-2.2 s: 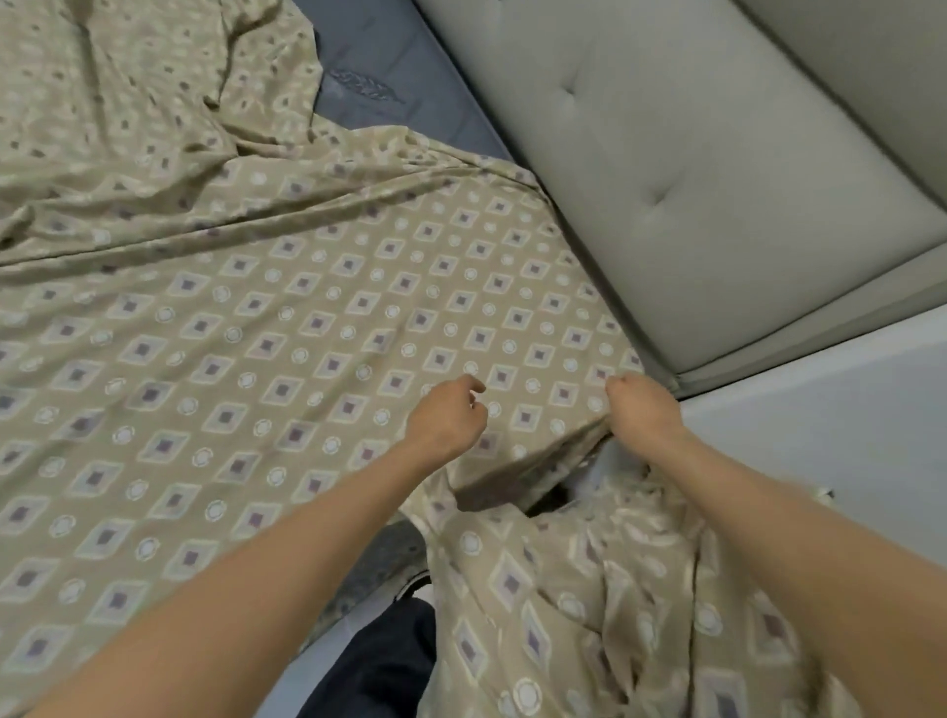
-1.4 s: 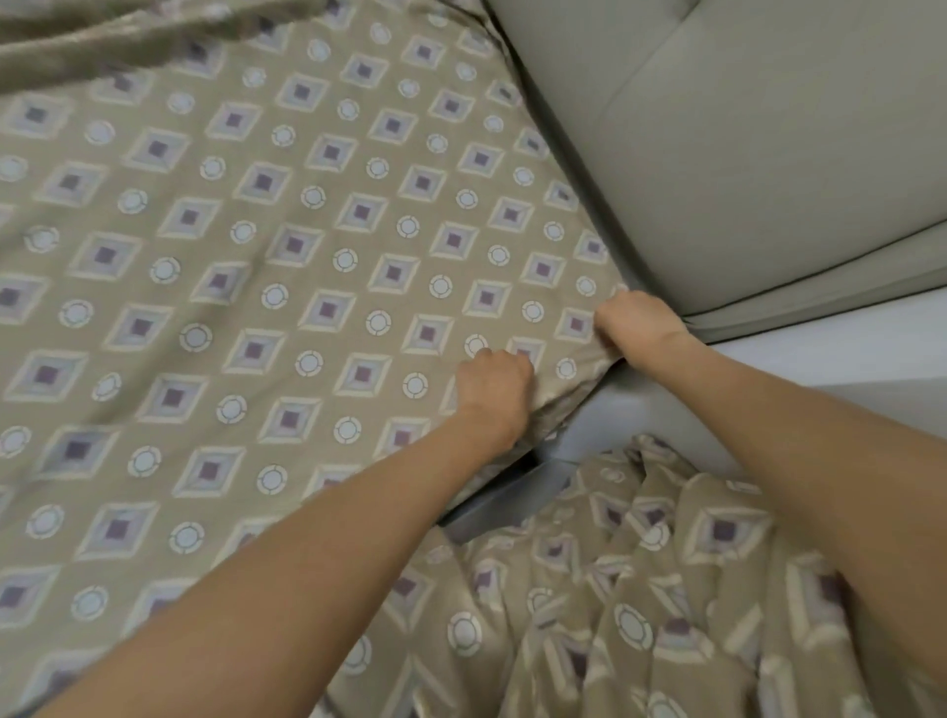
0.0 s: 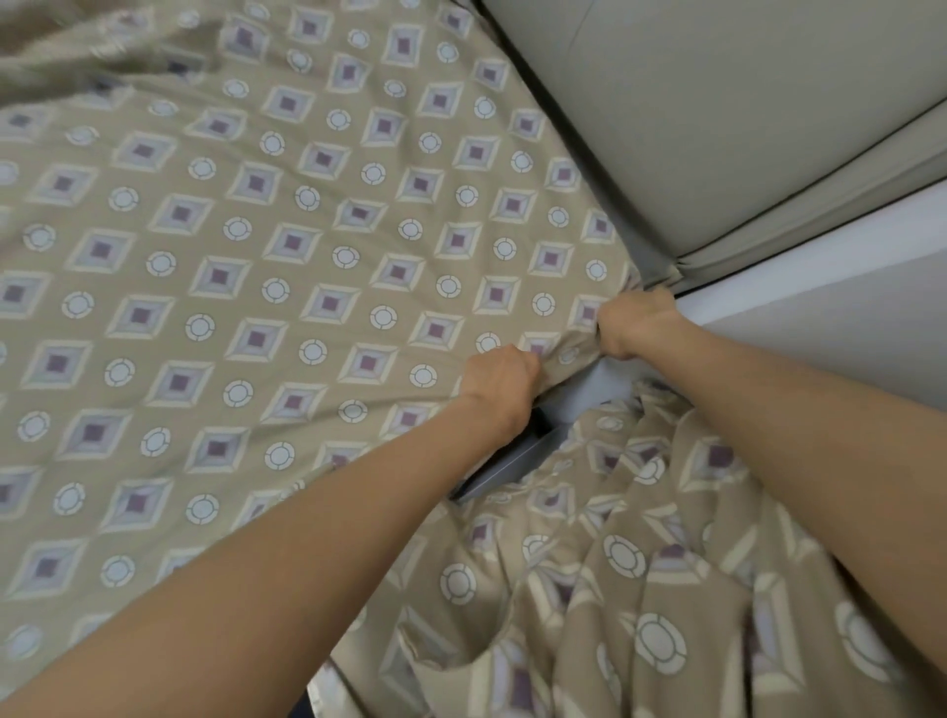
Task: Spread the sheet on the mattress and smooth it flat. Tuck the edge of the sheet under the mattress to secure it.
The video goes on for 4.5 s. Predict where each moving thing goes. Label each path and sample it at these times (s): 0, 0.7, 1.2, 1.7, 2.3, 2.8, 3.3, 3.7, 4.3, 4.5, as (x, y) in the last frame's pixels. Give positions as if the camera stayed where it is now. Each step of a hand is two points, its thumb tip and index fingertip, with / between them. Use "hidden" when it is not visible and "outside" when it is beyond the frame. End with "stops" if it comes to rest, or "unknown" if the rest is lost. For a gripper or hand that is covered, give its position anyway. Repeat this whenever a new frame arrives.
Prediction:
beige diamond-patterned bed sheet: (266, 252) outside outside outside outside outside outside outside outside outside
left hand: (505, 375)/(521, 365) (155, 463)/(193, 391) outside outside outside outside outside outside outside outside
right hand: (618, 329)/(616, 327) (443, 432)/(414, 403) outside outside outside outside outside outside outside outside

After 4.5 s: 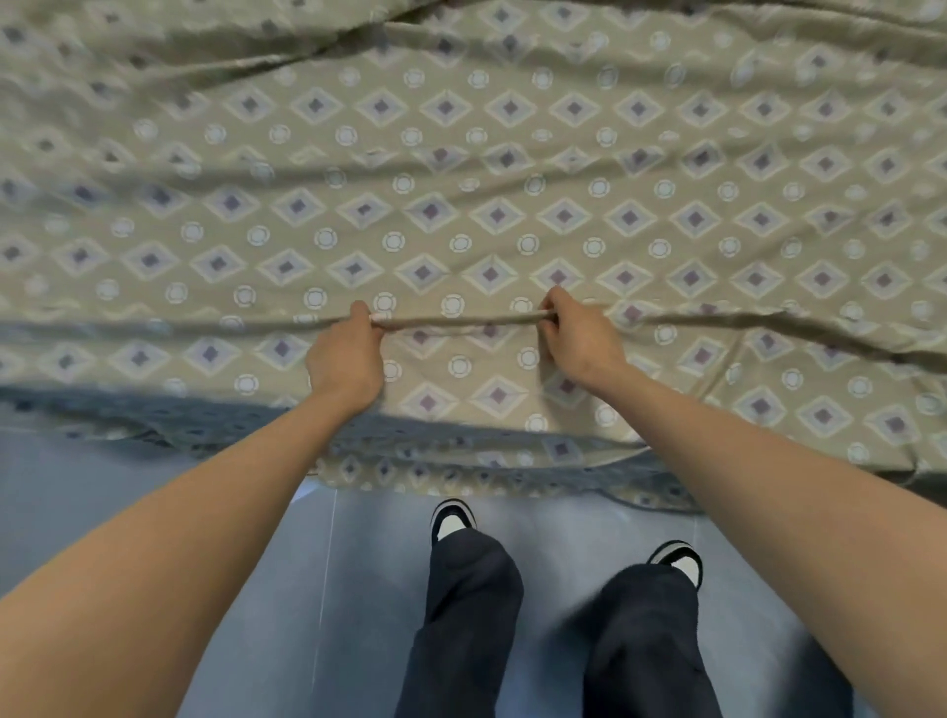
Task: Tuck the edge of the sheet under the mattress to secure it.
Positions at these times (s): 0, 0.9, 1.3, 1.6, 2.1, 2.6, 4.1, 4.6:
beige diamond-patterned bed sheet: (473, 192) (500, 185) (583, 179) (583, 179) outside outside outside outside
left hand: (372, 316)/(359, 320) (386, 262)/(396, 201) (529, 310)/(558, 246) (729, 344)/(756, 287) outside/(946, 356) outside outside outside
right hand: (546, 311)/(545, 313) (559, 312)/(548, 240) (704, 373)/(720, 303) (883, 414)/(907, 357) outside outside outside outside

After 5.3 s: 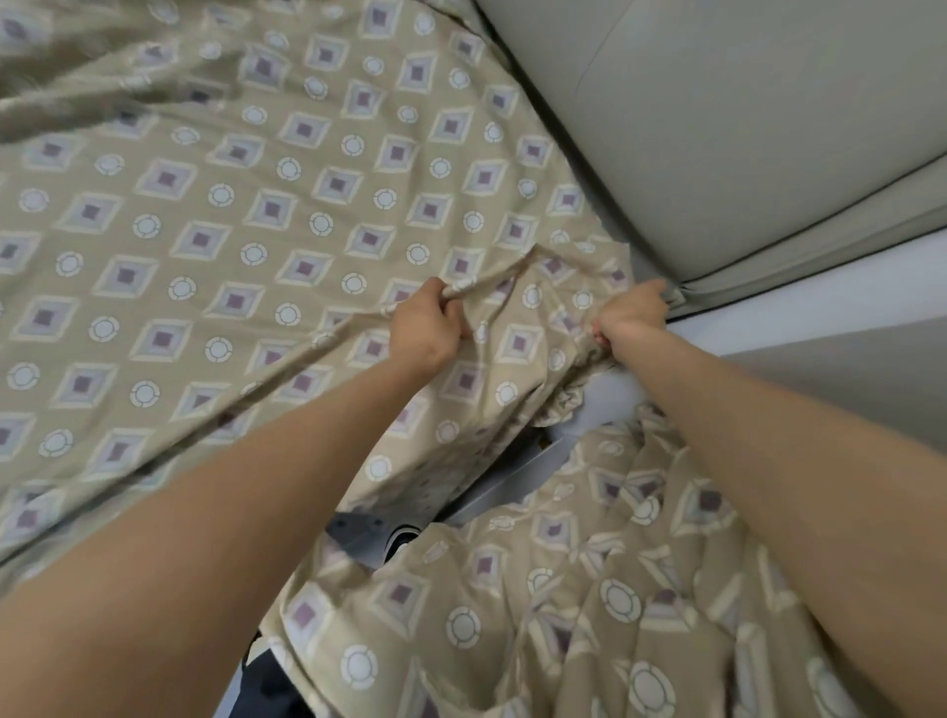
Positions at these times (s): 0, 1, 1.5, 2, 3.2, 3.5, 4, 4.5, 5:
beige diamond-patterned bed sheet: (266, 229) (285, 224) (241, 217) (263, 204) (319, 218) (274, 230) outside stops
left hand: (448, 302)/(456, 312) (428, 273)/(445, 279) (433, 275)/(443, 283) (417, 242)/(433, 244) (490, 315)/(519, 265) (491, 285)/(496, 252) (103, 325)/(138, 256) outside outside
right hand: (593, 315)/(628, 302) (637, 258)/(623, 246) (619, 260)/(610, 249) (616, 215)/(608, 212) (619, 253)/(626, 264) (610, 268)/(632, 257) (380, 238)/(375, 202) outside outside

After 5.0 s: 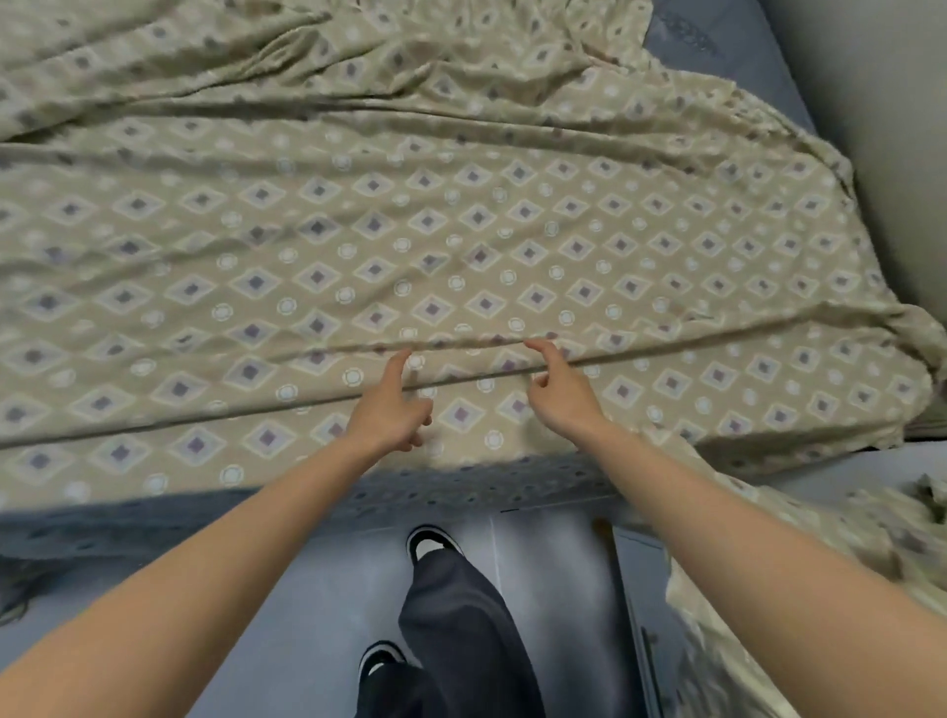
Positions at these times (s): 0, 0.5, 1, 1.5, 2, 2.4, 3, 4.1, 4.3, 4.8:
beige diamond-patterned bed sheet: (400, 229) (467, 257) (469, 252) (349, 216) (349, 216) (98, 283) (101, 269) (255, 163) stops
left hand: (425, 400)/(409, 345) (445, 343)/(437, 348) (445, 332)/(431, 310) (300, 375)/(269, 336) (75, 437)/(16, 390) outside outside outside outside unknown
right hand: (540, 384)/(522, 342) (552, 346)/(550, 343) (544, 328)/(537, 310) (426, 347)/(414, 312) (212, 399)/(192, 354) (166, 374)/(161, 351) (145, 359)/(137, 359) (11, 360)/outside outside unknown

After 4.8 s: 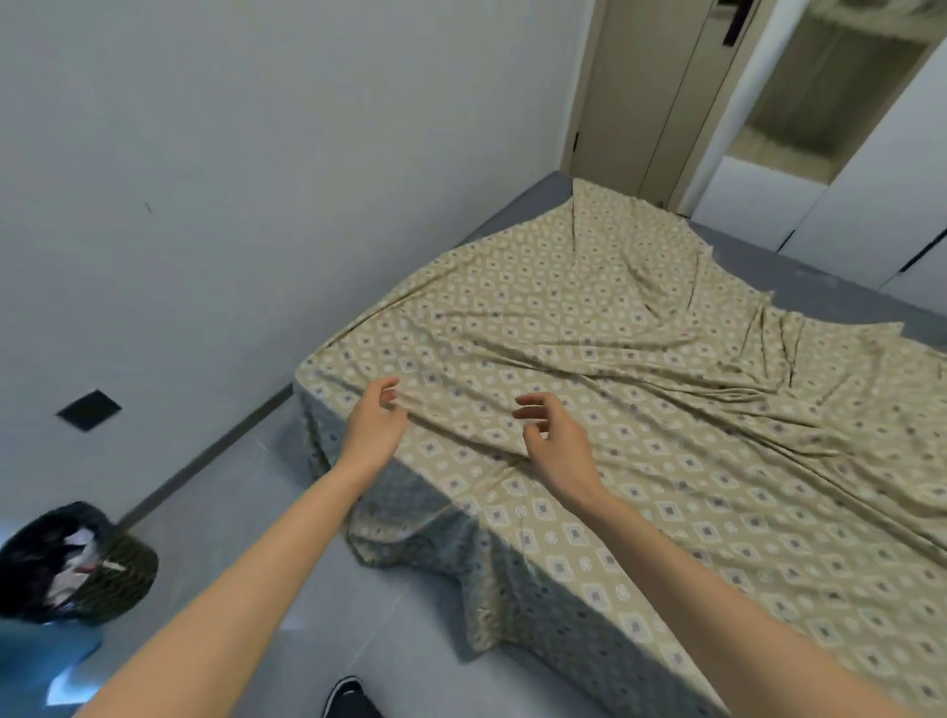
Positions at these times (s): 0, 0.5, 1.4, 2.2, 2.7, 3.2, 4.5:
beige diamond-patterned bed sheet: (651, 392) (651, 392) (651, 392) (651, 392) (429, 361) (433, 347) (431, 356)
left hand: (395, 406)/(396, 378) (207, 346)/(220, 331) (257, 250)/(271, 253) (294, 347)/(310, 339) (309, 362)/(297, 360) (328, 319)/(328, 321) (313, 345)/(307, 345)
right hand: (534, 421)/(520, 398) (323, 355)/(318, 341) (311, 283)/(317, 280) (325, 366)/(335, 355) (340, 367)/(343, 369) (352, 340)/(354, 342) (355, 342)/(358, 341)

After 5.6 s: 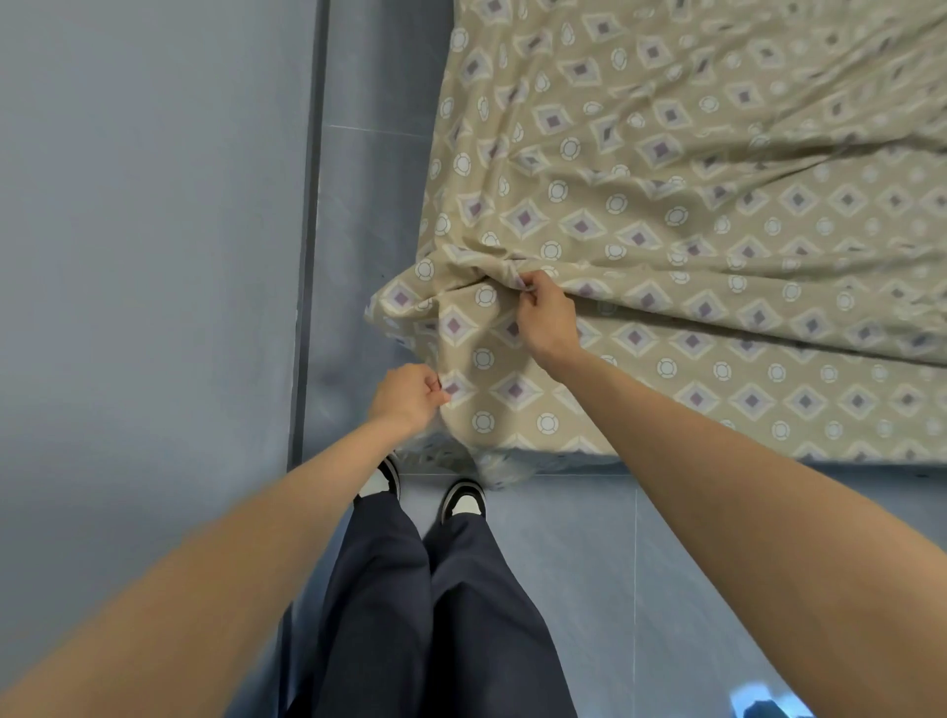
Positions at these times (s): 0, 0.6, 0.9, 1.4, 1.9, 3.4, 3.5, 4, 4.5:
beige diamond-patterned bed sheet: (681, 222) (698, 199) (820, 124) stops
left hand: (449, 391)/(437, 400) (411, 360)/(422, 342) (372, 236)/(390, 217) unknown
right hand: (533, 295)/(516, 284) (534, 308)/(537, 254) (583, 226)/(564, 179) unknown

